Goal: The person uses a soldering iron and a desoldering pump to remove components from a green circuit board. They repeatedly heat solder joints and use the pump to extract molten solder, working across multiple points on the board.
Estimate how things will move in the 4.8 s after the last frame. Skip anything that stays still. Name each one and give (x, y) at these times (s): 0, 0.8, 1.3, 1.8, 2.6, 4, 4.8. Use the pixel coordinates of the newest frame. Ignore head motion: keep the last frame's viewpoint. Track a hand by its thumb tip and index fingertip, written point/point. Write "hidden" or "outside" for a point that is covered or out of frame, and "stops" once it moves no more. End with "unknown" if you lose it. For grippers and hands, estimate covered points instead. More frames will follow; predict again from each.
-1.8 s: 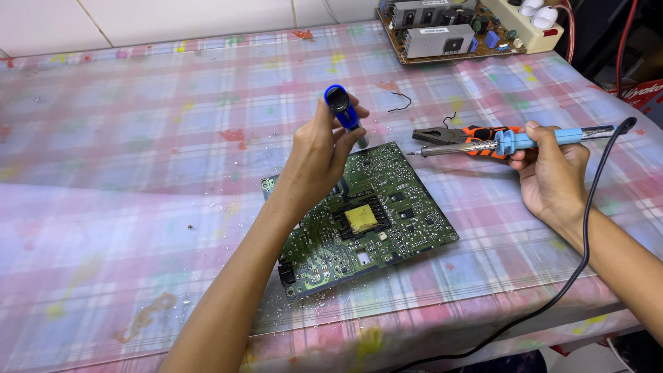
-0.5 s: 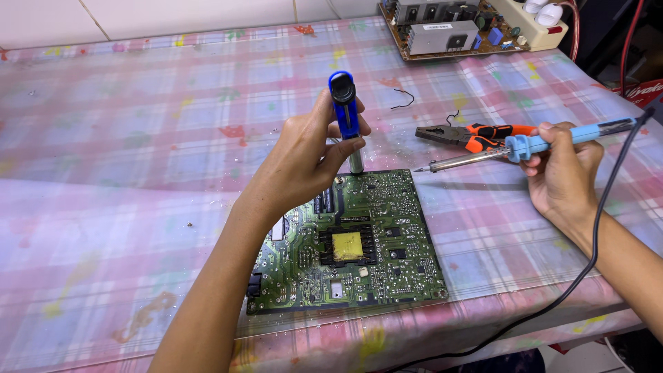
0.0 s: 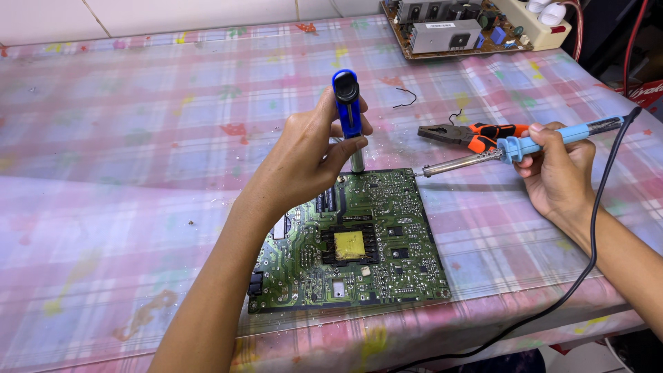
blue and silver desoldering pump: (350, 117) (349, 111) (350, 110) (368, 123) stops
light blue soldering iron: (515, 149) (529, 154) (520, 165) (511, 212) (500, 221) (491, 233) (492, 233)
left hand: (362, 139)/(363, 108) (353, 146)/(354, 114) (341, 149)/(342, 115) (388, 147)/(378, 113) (389, 149)/(383, 123) stops
right hand: (532, 127)/(535, 143) (553, 131)/(555, 148) (547, 156)/(545, 156) (532, 219)/(543, 211) (521, 241)/(520, 223) (506, 249)/(508, 238) (510, 253)/(512, 236)

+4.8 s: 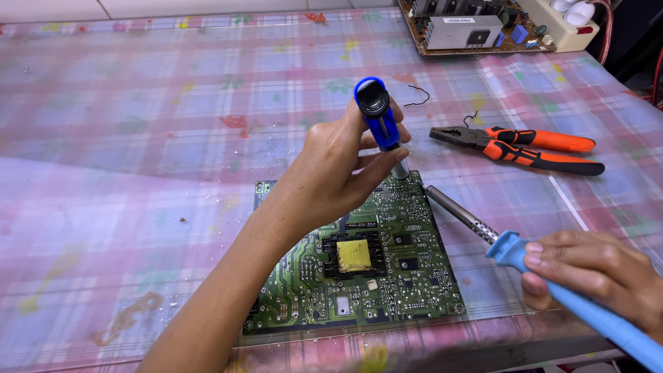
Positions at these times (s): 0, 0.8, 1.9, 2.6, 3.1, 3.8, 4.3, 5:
blue and silver desoldering pump: (382, 125) (381, 124) (382, 125) (382, 126) (387, 130) (371, 114) (317, 78) (343, 103)
light blue soldering iron: (510, 250) (515, 239) (515, 246) (528, 227) (535, 226) (545, 209) (527, 223) (524, 229)
left hand: (403, 153)/(397, 122) (401, 153)/(395, 121) (403, 155)/(395, 121) (403, 154)/(398, 119) (406, 156)/(402, 122) (398, 133)/(388, 102) (314, 78)/(303, 146) (373, 127)/(368, 96)
right hand: (529, 273)/(532, 256) (537, 275)/(540, 242) (536, 272)/(542, 251) (561, 227)/(567, 228) (570, 218)/(579, 218) (579, 203)/(582, 210) (560, 235)/(568, 217) (545, 245)/(556, 232)

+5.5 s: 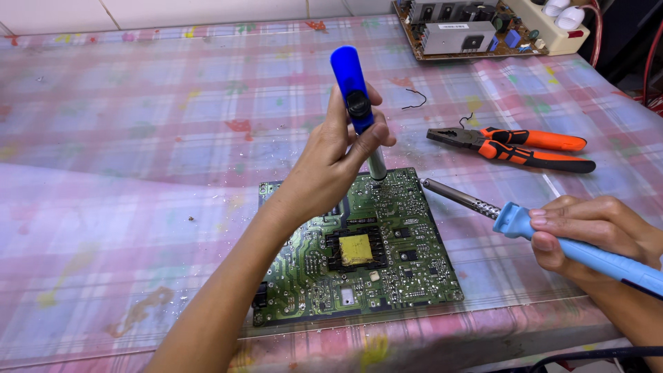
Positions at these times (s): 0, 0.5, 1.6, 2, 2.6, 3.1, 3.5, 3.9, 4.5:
blue and silver desoldering pump: (359, 112) (364, 114) (365, 116) (363, 113) (364, 114) (354, 111) (370, 118) (370, 120) (375, 121)
light blue soldering iron: (515, 221) (514, 222) (511, 228) (505, 177) (482, 102) (500, 117) (505, 116) (506, 118) (512, 118)
left hand: (384, 124)/(378, 105) (388, 130)/(381, 111) (389, 132)/(382, 109) (388, 133)/(381, 109) (390, 133)/(381, 110) (382, 126)/(370, 104) (394, 139)/(377, 108) stops
right hand: (543, 244)/(544, 220) (537, 242)/(537, 223) (534, 251)/(536, 232) (530, 161)/(548, 184) (481, 63)/(493, 84) (502, 92)/(519, 98) (509, 100)/(520, 94) (515, 100)/(524, 98) (520, 96)/(531, 97)

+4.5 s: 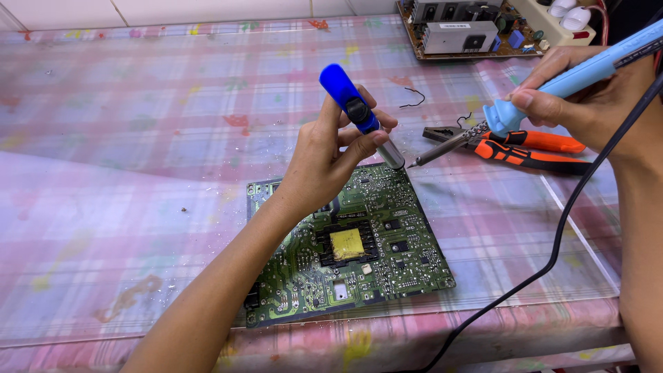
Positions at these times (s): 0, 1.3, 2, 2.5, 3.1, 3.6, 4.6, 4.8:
blue and silver desoldering pump: (362, 115) (305, 91) (280, 114) (267, 106) (312, 122) (262, 108) (291, 130) (292, 131)
light blue soldering iron: (504, 116) (504, 115) (487, 106) (475, 121) (479, 149) stops
left hand: (383, 136)/(371, 109) (295, 96)/(292, 93) (263, 78)/(278, 80) (275, 105)/(285, 105) (329, 139)/(332, 119) (278, 101)/(274, 98) (320, 143)/(290, 108) (322, 146)/(294, 110)
right hand: (512, 94)/(524, 95) (514, 87)/(520, 90) (505, 81)/(506, 87) (500, 93)/(491, 109) (499, 119)/(499, 136) (504, 117)/(502, 135) (497, 120)/(500, 138) (498, 118)/(501, 137)

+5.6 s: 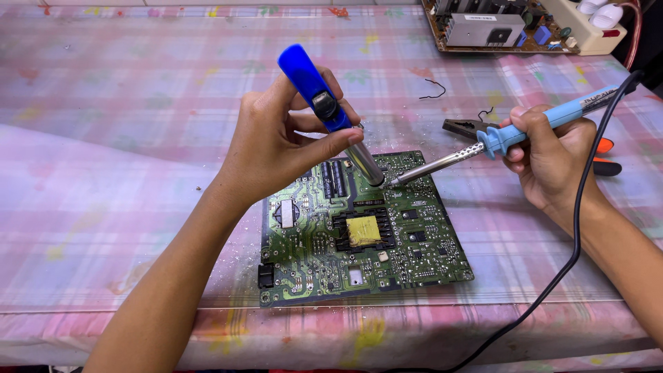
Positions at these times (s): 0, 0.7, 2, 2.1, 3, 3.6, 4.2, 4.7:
light blue soldering iron: (498, 140) (508, 150) (506, 175) (510, 176) (515, 186) (514, 171) (510, 167) (508, 164)
left hand: (359, 136)/(336, 102) (352, 129)/(327, 91) stops
right hand: (516, 108)/(522, 131) (530, 123)/(537, 138) (535, 146)/(529, 162) (542, 150)/(537, 167) (539, 169)/(549, 181) (539, 146)/(543, 170) (533, 145)/(534, 157) (533, 141)/(533, 157)

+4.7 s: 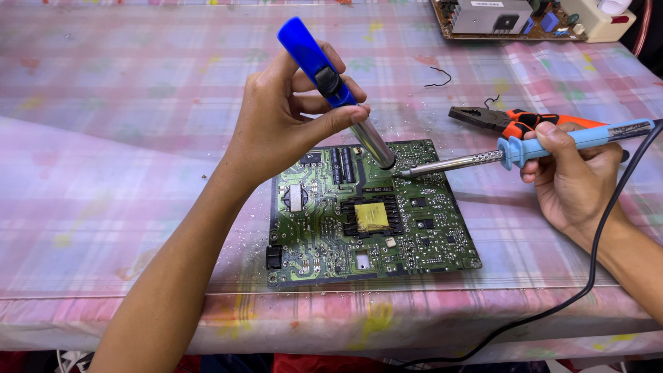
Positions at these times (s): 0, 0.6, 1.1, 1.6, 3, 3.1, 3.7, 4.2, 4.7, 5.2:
blue and silver desoldering pump: (337, 93) (344, 100) (320, 69) (286, 45) (254, 71) (252, 63) (325, 93) (324, 87) stops
light blue soldering iron: (516, 151) (525, 149) (528, 145) (518, 151) (533, 150) (532, 150) (522, 147) (514, 138) (502, 120) (502, 132)
left hand: (362, 116)/(337, 71) (368, 125)/(346, 78) (351, 89)/(331, 61) (335, 65)/(302, 49) (242, 76)/(213, 67) (261, 76)/(229, 40) (351, 104)/(331, 65) (342, 92)/(326, 65) (344, 94)/(326, 63) (347, 95)/(327, 66)
right hand: (541, 127)/(541, 143) (551, 123)/(554, 147) (556, 120)/(559, 139) (546, 125)/(548, 141) (562, 123)/(562, 140) (561, 124)/(560, 139) (546, 120)/(543, 134) (533, 108)/(523, 120) (513, 105)/(513, 103) (523, 120)/(510, 125)

